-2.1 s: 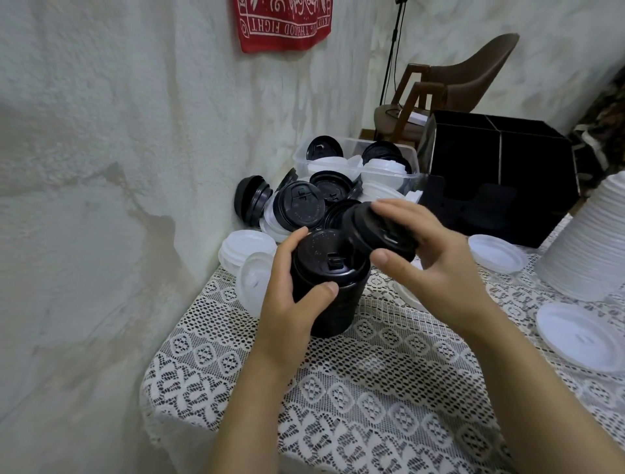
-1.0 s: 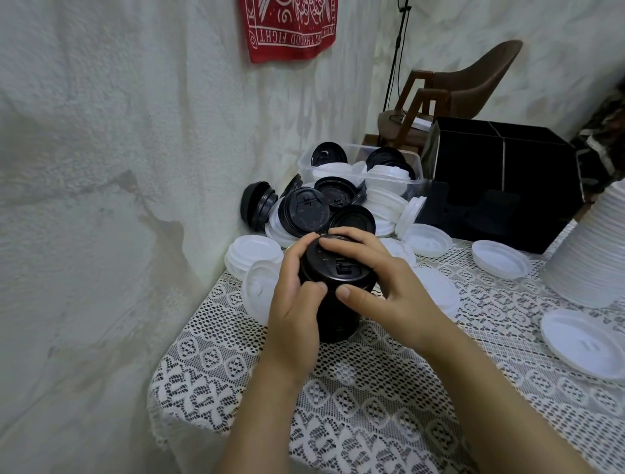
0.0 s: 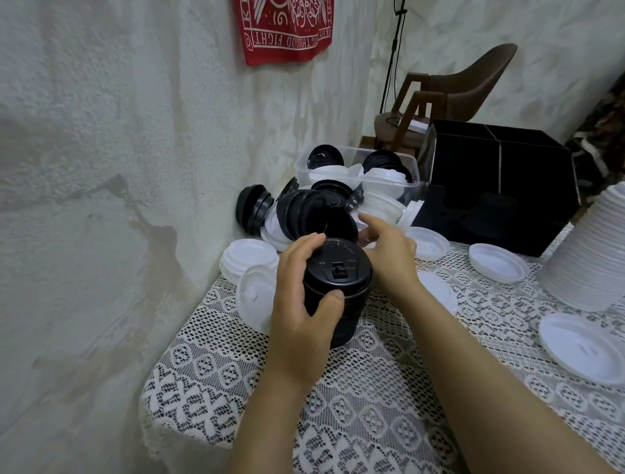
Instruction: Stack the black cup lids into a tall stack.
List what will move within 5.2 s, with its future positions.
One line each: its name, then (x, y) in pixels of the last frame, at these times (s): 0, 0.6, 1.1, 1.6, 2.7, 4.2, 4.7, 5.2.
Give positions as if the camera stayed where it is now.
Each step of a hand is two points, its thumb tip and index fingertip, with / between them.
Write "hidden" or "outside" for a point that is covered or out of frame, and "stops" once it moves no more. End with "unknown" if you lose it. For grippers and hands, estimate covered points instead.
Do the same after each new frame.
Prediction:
stack of black cup lids: (337, 295) (339, 295) (339, 295) (338, 295) (405, 319) (405, 328) (403, 328) (411, 327)
black cup lid: (339, 225) (411, 234) (400, 270) (378, 230) (427, 296) (443, 303) (444, 303) hidden
black cup lid: hidden hidden hidden hidden (313, 265) (319, 302) (313, 279) (436, 269)
left hand: (340, 289)/(332, 237) (343, 291)/(336, 238) (343, 291)/(337, 239) (361, 300)/(320, 228) (430, 347)/(388, 257) (333, 323)/(293, 262) (328, 295)/(293, 248) (438, 298)/(406, 233)
right hand: (342, 239)/(353, 212) (414, 239)/(418, 229) (388, 288)/(394, 237) (370, 260)/(374, 198) (410, 330)/(399, 265) (408, 327)/(399, 269) (403, 324)/(400, 269) (397, 329)/(422, 243)

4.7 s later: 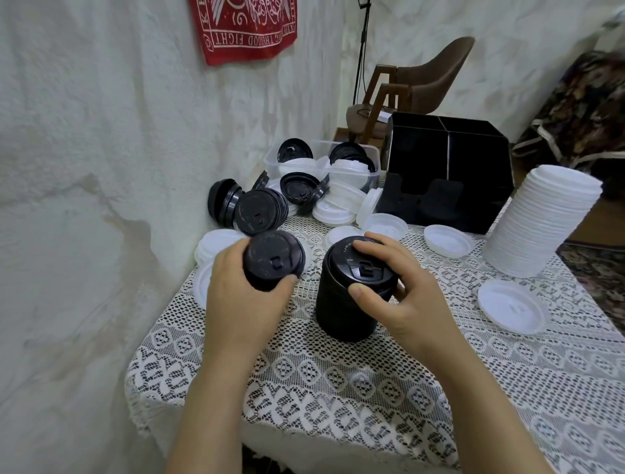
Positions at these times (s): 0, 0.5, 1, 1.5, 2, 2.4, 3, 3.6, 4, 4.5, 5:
stack of black cup lids: (352, 295) (360, 294) (362, 293) (361, 292) (357, 289) (355, 285) (353, 283) (355, 290) (359, 286) stops
black cup lid: (273, 259) (363, 240) (369, 257) (369, 258) (367, 256) (366, 250) (362, 248) hidden hidden hidden hidden
black cup lid: (258, 211) (258, 211) (258, 211) (258, 211) (258, 211) (268, 209) (280, 196) (358, 244) (363, 252) stops
left hand: (293, 275)/(260, 234) (377, 268)/(352, 216) (375, 284)/(363, 234) (369, 283)/(360, 237) (314, 241)/(321, 217) (277, 231)/(258, 189) (304, 222)/(280, 159) (381, 280)/(355, 209) (389, 283)/(373, 216) (387, 273)/(368, 220) (384, 279)/(369, 224)
right hand: (350, 291)/(349, 246) (346, 296)/(370, 224) (351, 295)/(379, 219) (362, 283)/(358, 243) (339, 298)/(356, 248) (338, 297)/(355, 243) (337, 296)/(354, 244) (336, 295)/(372, 217) (341, 296)/(375, 214) (341, 295)/(362, 225) (335, 287)/(361, 224)

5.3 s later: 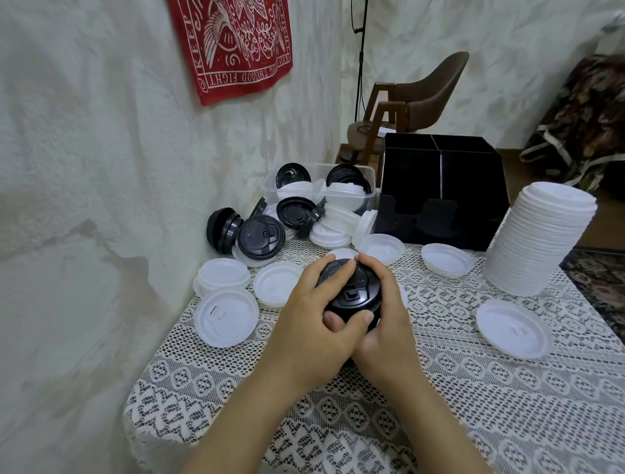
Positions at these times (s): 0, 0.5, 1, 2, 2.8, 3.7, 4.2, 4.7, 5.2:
black cup lid: (262, 237) (266, 234) (270, 232) (327, 248) (349, 281) stops
black cup lid: hidden hidden hidden (277, 236) (277, 236) (281, 240) (284, 237) (282, 243) (298, 220)
left hand: (374, 315)/(358, 253) (274, 245)/(257, 222) (296, 242)/(258, 211) (347, 291)/(330, 222) (359, 314)/(371, 268) (292, 250)/(270, 220) (299, 252)/(275, 219) (298, 257)/(262, 224) (309, 232)/(282, 190)
right hand: (323, 323)/(350, 256) (322, 319)/(350, 259) (321, 320)/(349, 259) (323, 319)/(352, 256) (326, 319)/(365, 247) (314, 321)/(351, 258) stops

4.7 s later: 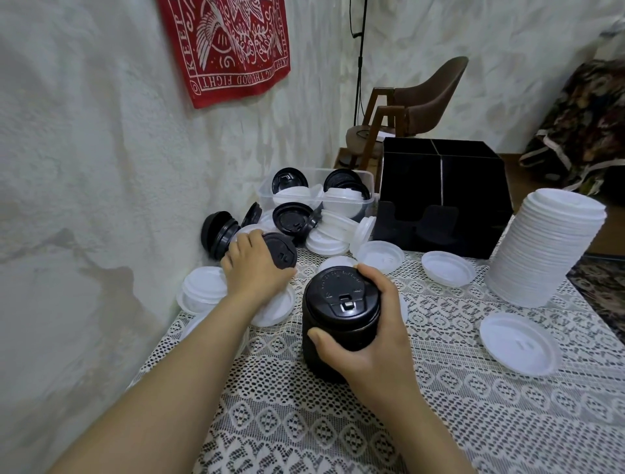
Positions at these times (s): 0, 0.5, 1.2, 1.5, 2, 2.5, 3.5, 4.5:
stack of black cup lids: (339, 326) (340, 327) (342, 329) (343, 330) (342, 325) (290, 328) (281, 322) (280, 320)
black cup lid: (276, 251) (290, 229) (348, 294) (347, 297) (336, 298) (268, 299) (246, 284) (232, 282)
black cup lid: hidden hidden hidden hidden hidden hidden (305, 233) (322, 258)
left hand: (293, 265)/(257, 230) (303, 241)/(276, 196) (354, 324)/(355, 266) (356, 321)/(359, 267) (364, 329)/(346, 270) (309, 337)/(291, 270) (313, 328)/(275, 265) (310, 329)/(277, 262)
right hand: (308, 341)/(347, 269) (310, 341)/(348, 270) (311, 343)/(365, 256) (313, 341)/(352, 268) (310, 352)/(349, 272) (258, 360)/(297, 274) (309, 235)/(294, 211) (335, 239)/(322, 235)

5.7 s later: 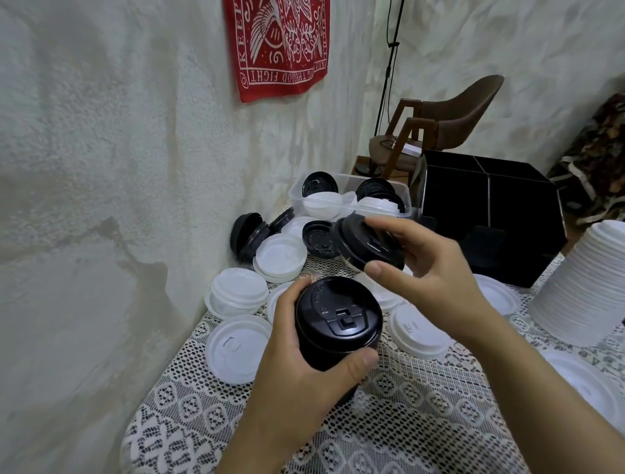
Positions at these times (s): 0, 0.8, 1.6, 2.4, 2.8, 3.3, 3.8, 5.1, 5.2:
black cup lid: (368, 244) (342, 306) (341, 307) (341, 310) (340, 312) (345, 312) stops
black cup lid: (321, 238) (321, 238) (321, 238) (321, 238) (321, 238) (321, 238) (322, 237) (387, 309) (388, 311)
left hand: (378, 364)/(322, 273) (380, 371)/(324, 272) (352, 350)/(339, 278) (340, 353)/(333, 276) (317, 353)/(337, 285) (382, 351)/(339, 269) (381, 352)/(339, 273) stops
right hand: (363, 271)/(363, 223) (343, 347)/(318, 288) (350, 342)/(318, 291) (334, 350)/(313, 292) (334, 354)/(312, 296) (374, 313)/(331, 270) (321, 264)/(327, 267) (372, 340)/(374, 273) (370, 343)/(375, 276)

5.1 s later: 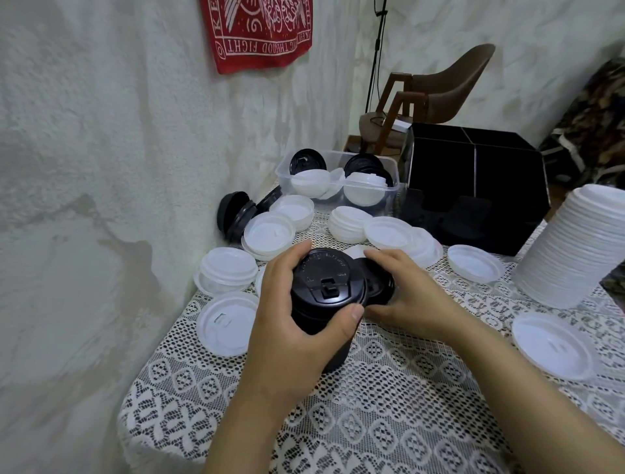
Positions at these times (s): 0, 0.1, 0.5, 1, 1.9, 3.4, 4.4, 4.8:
black cup lid: (374, 281) (376, 282) (375, 230) (325, 277) (325, 282) (326, 281) (326, 281) hidden
black cup lid: (234, 214) (234, 214) (234, 214) (234, 214) (234, 214) (242, 220) (249, 226) (316, 268)
left hand: (363, 316)/(324, 245) (364, 316)/(325, 245) (362, 330)/(310, 240) (359, 335)/(296, 233) (294, 307)/(315, 256) (234, 232)/(226, 189) (270, 247)/(236, 208) (332, 306)/(308, 245)
right hand: (360, 311)/(362, 247) (358, 314)/(363, 250) (365, 262)/(378, 195) (323, 322)/(307, 248) (314, 315)/(298, 258) (309, 316)/(320, 254) (308, 319)/(322, 247) (306, 318)/(343, 222)

